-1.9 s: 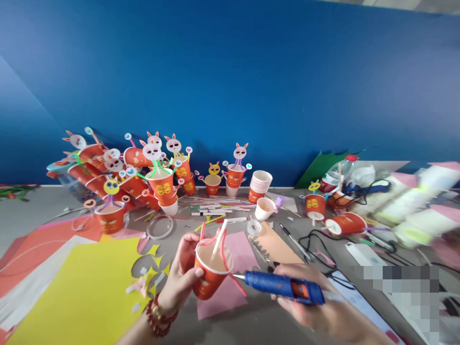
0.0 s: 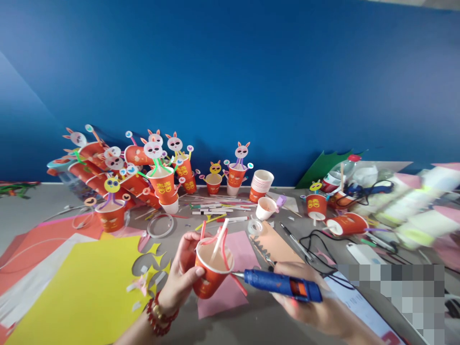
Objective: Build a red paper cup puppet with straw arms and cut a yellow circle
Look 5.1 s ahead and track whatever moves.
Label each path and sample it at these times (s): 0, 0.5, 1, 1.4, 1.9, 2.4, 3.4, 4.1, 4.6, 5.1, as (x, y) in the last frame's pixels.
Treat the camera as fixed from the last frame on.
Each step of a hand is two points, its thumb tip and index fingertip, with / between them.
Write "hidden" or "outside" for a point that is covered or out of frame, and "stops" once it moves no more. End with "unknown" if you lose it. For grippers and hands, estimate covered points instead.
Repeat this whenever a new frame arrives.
blue hot glue gun: (280, 284) (281, 284) (281, 283) (281, 285) (278, 274) (297, 222) stops
left hand: (201, 267)/(200, 240) (201, 267)/(200, 239) (200, 266)/(199, 239) (201, 266)/(199, 239) (199, 262)/(196, 236) (201, 262)/(196, 236) (201, 263)/(198, 238) (199, 257)/(198, 237) (203, 260)/(201, 238) (206, 263)/(205, 242)
right hand: (274, 294)/(291, 302) (275, 293)/(291, 300) (272, 291)/(292, 296) (274, 294)/(291, 302) (282, 278)/(288, 282) (305, 230)/(305, 225) (297, 228)/(294, 218) (236, 276)/(233, 277) (242, 274)/(239, 274) (241, 271)/(239, 263)

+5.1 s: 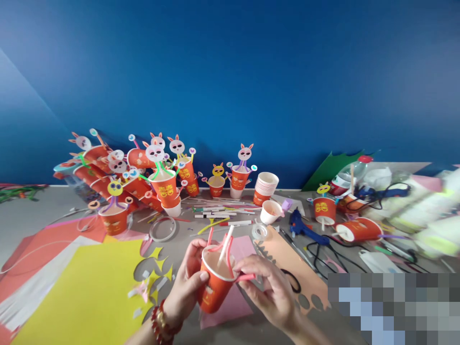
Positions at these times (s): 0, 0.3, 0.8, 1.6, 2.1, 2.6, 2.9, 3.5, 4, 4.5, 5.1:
right hand: (244, 281)/(242, 273) (244, 279)/(242, 270) (244, 278)/(246, 267) (243, 277)/(239, 275) (243, 278)/(243, 281) stops

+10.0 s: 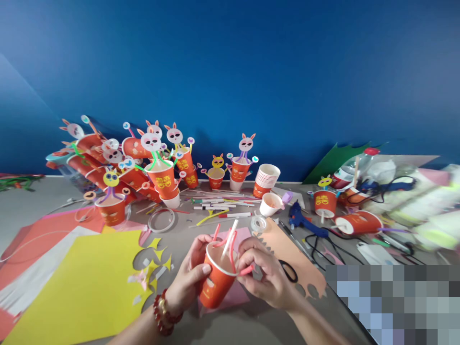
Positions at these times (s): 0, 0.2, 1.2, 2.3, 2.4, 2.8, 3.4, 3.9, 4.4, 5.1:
left hand: (210, 266)/(212, 244) (210, 266)/(212, 244) (210, 264)/(213, 244) (210, 265)/(213, 243) (209, 268)/(213, 243) (205, 274)/(213, 245) (205, 273)/(213, 243) (207, 269)/(213, 243) (207, 268)/(213, 242) (208, 258)/(213, 241)
right hand: (240, 274)/(241, 273) (240, 275)/(241, 274) (239, 275)/(241, 274) (239, 273)/(242, 274) (240, 275)/(241, 275) (240, 288)/(239, 285) (239, 287)/(239, 285) (238, 284)/(238, 281) (237, 283)/(239, 279) (236, 270)/(238, 268)

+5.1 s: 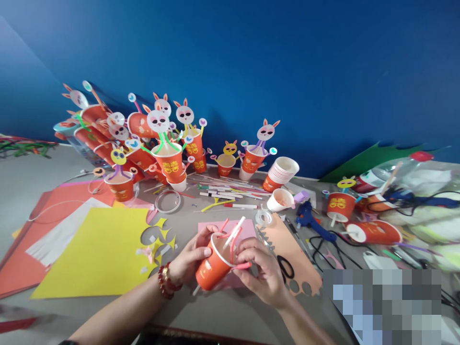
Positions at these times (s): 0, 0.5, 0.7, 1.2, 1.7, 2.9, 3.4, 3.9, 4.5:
left hand: (210, 253)/(217, 234) (210, 260)/(218, 236) (210, 261)/(218, 236) (210, 265)/(217, 238) (210, 265)/(218, 238) (207, 258)/(214, 233) (204, 250)/(212, 229) stops
right hand: (237, 267)/(239, 266) (237, 276)/(238, 272) (238, 277)/(238, 275) (238, 282)/(239, 281) (237, 282)/(239, 282) (245, 269)/(245, 264) (261, 234)/(262, 224) (265, 231)/(263, 229) (256, 232)/(257, 232)

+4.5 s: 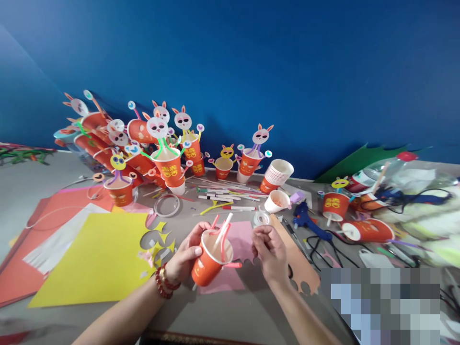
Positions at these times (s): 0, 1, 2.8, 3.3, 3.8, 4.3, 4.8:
red paper cup with pink straw arms: (213, 258) (225, 280) (230, 285) (230, 284) (227, 277) stops
left hand: (202, 250)/(209, 231) (219, 286)/(225, 253) (223, 304)/(230, 262) (224, 300)/(228, 257) (218, 285)/(224, 252) (223, 301)/(228, 253) (224, 307)/(227, 253)
right hand: (254, 233)/(255, 233) (231, 261)/(229, 252) (235, 261)/(235, 261) (234, 264)/(231, 256) (265, 233)/(256, 242) (241, 255)/(237, 253) (235, 264)/(232, 259)

